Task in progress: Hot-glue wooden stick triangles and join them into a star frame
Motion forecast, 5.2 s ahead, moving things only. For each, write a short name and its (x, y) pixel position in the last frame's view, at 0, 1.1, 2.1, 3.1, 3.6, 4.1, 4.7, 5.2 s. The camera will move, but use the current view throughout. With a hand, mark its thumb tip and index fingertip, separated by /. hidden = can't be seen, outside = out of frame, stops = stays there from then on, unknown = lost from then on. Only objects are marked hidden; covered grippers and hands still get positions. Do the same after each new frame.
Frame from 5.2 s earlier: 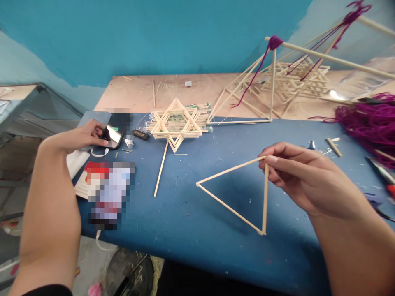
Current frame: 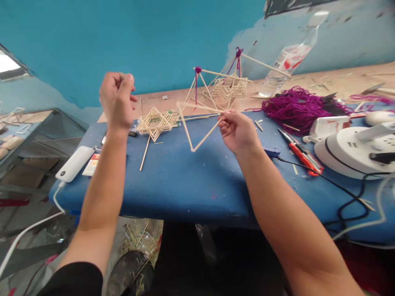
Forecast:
wooden stick triangle: (199, 123) (205, 98) (208, 98) (205, 103) (205, 101) (201, 110) (198, 118) (198, 120)
left hand: (128, 73)/(126, 84) (186, 125)/(179, 120) (100, 101)/(94, 102) (124, 129)/(107, 126) (123, 130)/(110, 130) (123, 130)/(110, 130) (123, 130)/(109, 129) (123, 129)/(110, 126)
right hand: (218, 112)/(224, 115) (228, 106)/(235, 109) (229, 109)/(234, 110) (225, 109)/(232, 112) (226, 110)/(233, 111) (224, 112)/(230, 109) stops

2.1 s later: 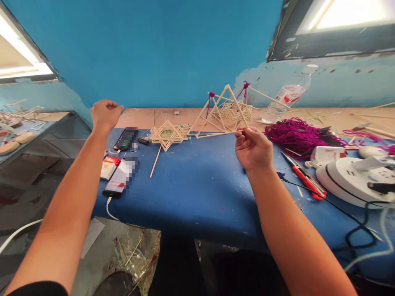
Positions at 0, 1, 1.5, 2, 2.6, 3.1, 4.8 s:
wooden stick triangle: (224, 118) (220, 121) (220, 119) (216, 126) (213, 134) (212, 135) (218, 121)
left hand: (124, 108)/(119, 109) (137, 135)/(123, 131) (136, 136)/(124, 135) (136, 136)/(124, 135) (135, 136)/(124, 134) (137, 135)/(126, 131) unknown

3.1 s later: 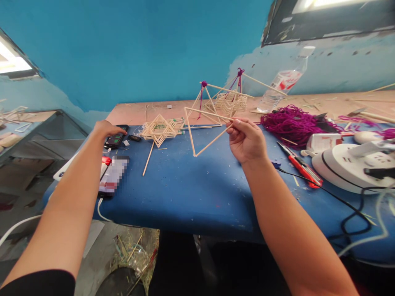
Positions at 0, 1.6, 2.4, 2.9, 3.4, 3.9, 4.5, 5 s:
wooden stick triangle: (205, 127) (210, 112) (207, 110) (205, 110) (202, 110) (198, 109) (201, 106) (186, 130)
right hand: (229, 120)/(234, 120) (238, 116)/(243, 116) (229, 124)/(237, 122) (219, 128)/(227, 126) (215, 128)/(221, 127) (211, 127)/(213, 128) (218, 122)/(222, 122) (197, 145)/(202, 142)

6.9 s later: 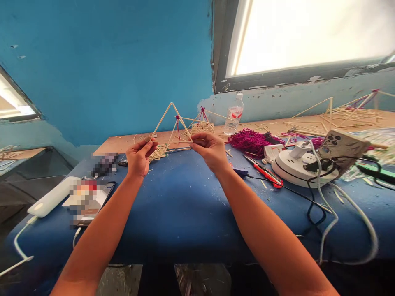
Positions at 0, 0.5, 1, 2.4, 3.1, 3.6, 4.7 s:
wooden stick triangle: (171, 129) (185, 192) (186, 193) (183, 190) (178, 192) stops
blue hot glue gun: (238, 172) (238, 172) (217, 154) (248, 164) (214, 171) (210, 186) (205, 185)
left hand: (153, 141)/(150, 138) (175, 174)/(175, 170) (197, 191)/(195, 180) (200, 201)/(194, 184) (186, 200)/(193, 188) (185, 203)/(190, 185) (187, 202)/(194, 189)
right hand: (189, 143)/(194, 136) (232, 170)/(232, 161) (222, 163)/(221, 161) (238, 133)/(233, 145) (221, 176)/(224, 180) (223, 179)/(225, 179) (217, 184)/(227, 185)

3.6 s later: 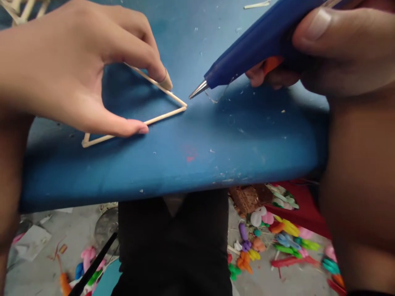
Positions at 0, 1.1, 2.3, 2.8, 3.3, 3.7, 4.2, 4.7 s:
left hand: (145, 132)/(161, 87) (148, 128)/(169, 95) (148, 127)/(167, 94) (147, 126)/(166, 94) (145, 87)/(159, 90) (145, 80)/(158, 89) stops
right hand: (302, 28)/(264, 56) (255, 61)/(265, 78) (255, 72)/(266, 80) (258, 73)/(266, 80) (252, 70)/(257, 80) (264, 67)/(263, 81) (255, 60)/(254, 76) (258, 60)/(258, 75)

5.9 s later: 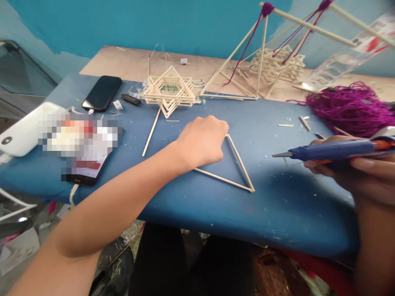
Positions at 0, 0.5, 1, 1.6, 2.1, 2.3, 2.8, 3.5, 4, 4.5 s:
wooden stick triangle: (223, 163) (234, 167) (246, 170) (242, 155) (243, 153) (243, 154) (240, 154) stops
blue hot glue gun: (343, 150) (344, 150) (368, 155) (332, 175) (332, 173) (330, 172) (325, 173) (328, 173) (326, 175) hidden
left hand: (210, 146)/(217, 141) (218, 151)/(226, 147) (217, 165)/(237, 176) (233, 166)/(230, 178) (244, 169)/(232, 179) (246, 169)/(233, 178) (245, 166)/(231, 175) (241, 168)/(230, 180) (238, 165)/(231, 179) (237, 165)/(228, 177)
right hand: (341, 155)/(320, 157) (339, 154)/(324, 154) (380, 164)/(338, 164) (336, 187)/(313, 186) (330, 181)/(326, 189) (324, 180)/(313, 187) (322, 181)/(302, 184) (319, 178)/(315, 187) (319, 182)/(321, 190) unknown

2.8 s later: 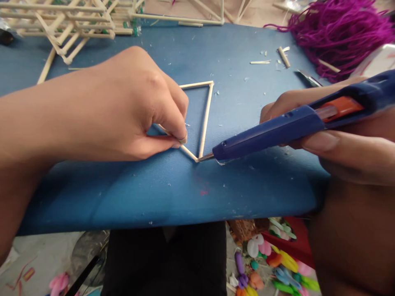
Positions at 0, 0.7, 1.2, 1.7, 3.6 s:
blue hot glue gun: (302, 123) (308, 122) (305, 126) hidden (318, 128)
right hand: (299, 137)/(267, 145) (295, 134)/(283, 147) (294, 140)/(291, 151) unknown

